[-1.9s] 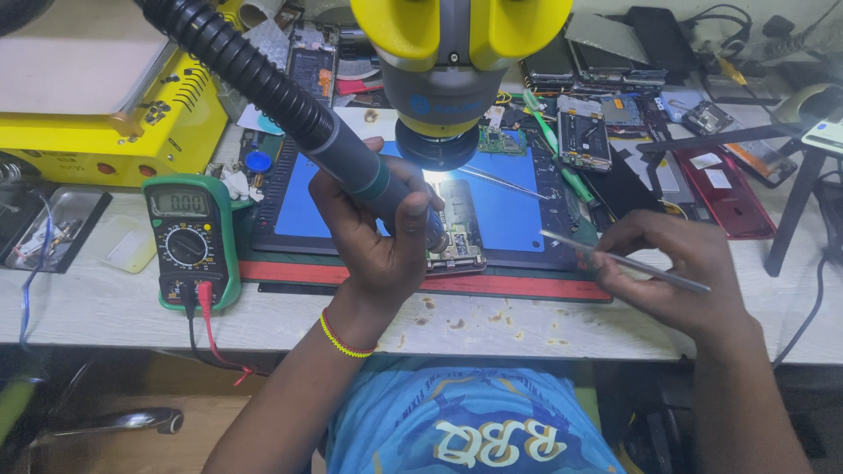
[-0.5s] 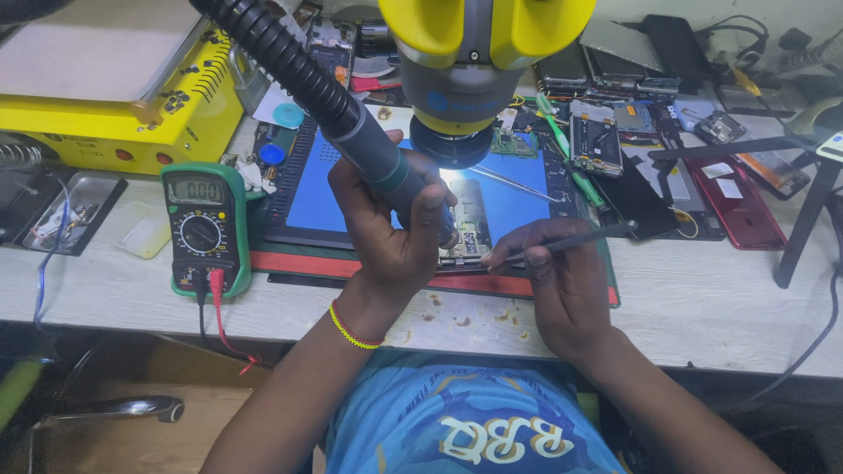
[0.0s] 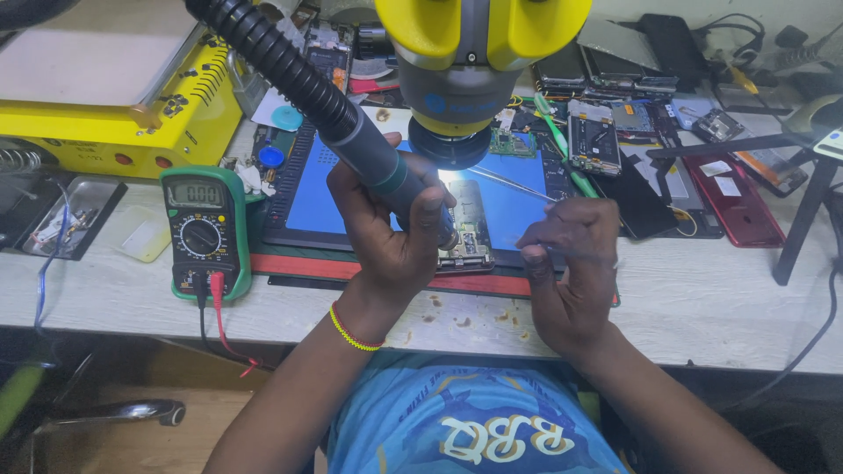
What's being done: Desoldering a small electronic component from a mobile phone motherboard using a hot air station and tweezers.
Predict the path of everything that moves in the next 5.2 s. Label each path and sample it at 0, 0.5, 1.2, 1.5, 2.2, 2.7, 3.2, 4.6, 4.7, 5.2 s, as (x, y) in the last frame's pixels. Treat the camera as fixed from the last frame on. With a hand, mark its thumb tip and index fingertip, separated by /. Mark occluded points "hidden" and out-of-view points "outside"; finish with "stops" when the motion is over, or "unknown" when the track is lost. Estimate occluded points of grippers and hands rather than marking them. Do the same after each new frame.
metal tweezers: (566, 248) (542, 255) (556, 249) (553, 253) (551, 233) (545, 233) (539, 233) stops
left hand: (435, 192)/(392, 153) (435, 193)/(394, 156) (422, 206)/(394, 149) (423, 201)/(388, 138) stops
right hand: (536, 247)/(525, 243) (515, 245)/(523, 235) (525, 248)/(524, 242) (525, 251)/(522, 248) (535, 241)/(529, 230) (542, 235)/(537, 227) (538, 237)/(531, 229) stops

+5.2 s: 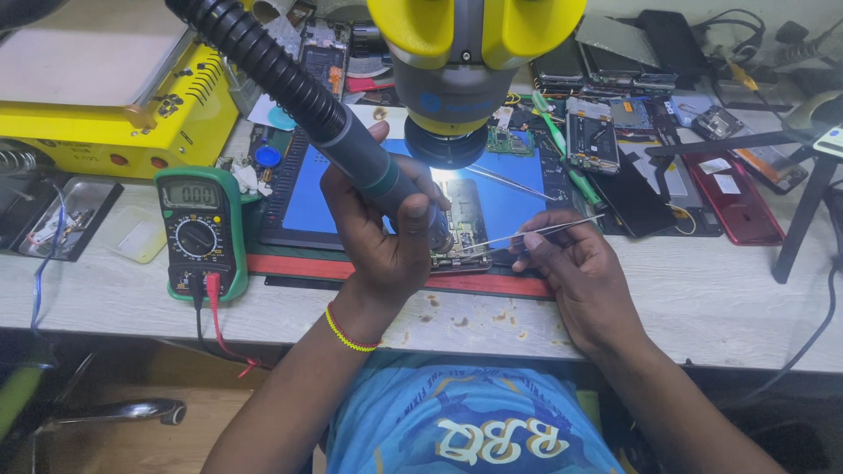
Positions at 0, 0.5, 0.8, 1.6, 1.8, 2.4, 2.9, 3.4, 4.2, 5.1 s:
metal tweezers: (533, 233) (533, 233) (533, 233) (533, 232) (533, 232) (536, 231) (536, 231) (536, 231) (555, 247) (541, 264)
right hand: (531, 239)/(530, 226) (530, 239)/(531, 227) (530, 239)/(531, 226) (531, 237)/(531, 227) (532, 237)/(531, 226) (534, 237)/(534, 226) (532, 237)/(533, 227) (533, 236)/(534, 227) (540, 246)/(548, 242) (515, 267)/(523, 252)

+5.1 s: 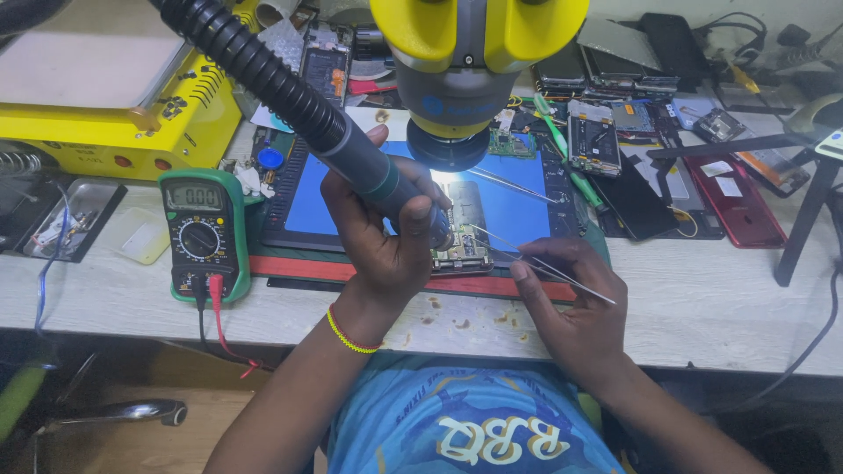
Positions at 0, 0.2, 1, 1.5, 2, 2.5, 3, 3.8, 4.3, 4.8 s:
metal tweezers: (544, 266) (539, 271) (528, 295) (526, 296) (523, 299) (517, 304) stops
right hand: (518, 269)/(526, 254) (513, 272)/(521, 261) (501, 282)/(501, 279) (499, 283)/(497, 280) (498, 287)/(491, 281) (496, 293)/(485, 277) stops

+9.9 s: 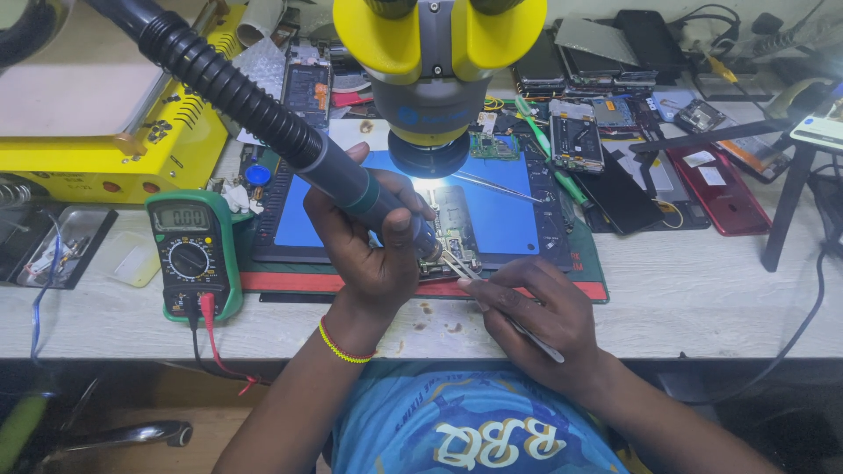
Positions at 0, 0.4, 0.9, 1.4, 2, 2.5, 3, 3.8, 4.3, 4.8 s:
metal tweezers: (502, 307) (501, 306) (501, 307) (513, 307) (516, 302) (515, 298) (517, 299) (520, 298) (521, 291) (521, 291)
right hand: (489, 300)/(469, 282) (489, 298)/(469, 282) (488, 300)/(468, 281) (500, 297)/(474, 278) (492, 289)/(487, 284) (486, 286)/(486, 279) (486, 286)/(486, 280) (489, 284)/(489, 273) (496, 279)/(495, 272) (495, 279)/(494, 272)

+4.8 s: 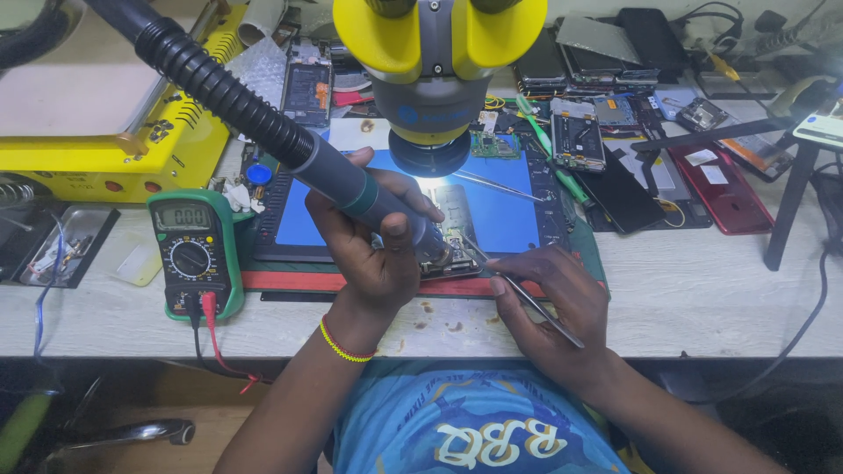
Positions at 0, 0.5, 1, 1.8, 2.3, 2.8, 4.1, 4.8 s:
metal tweezers: (522, 291) (521, 291) (521, 291) (521, 293) (515, 303) (515, 303) (505, 298) (496, 308)
right hand: (495, 278)/(494, 272) (494, 280)/(492, 271) (495, 279)/(493, 272) (496, 279)/(493, 269) (484, 288)/(478, 281) (483, 289)/(483, 280) (476, 293)/(478, 283) (468, 304)/(474, 293)

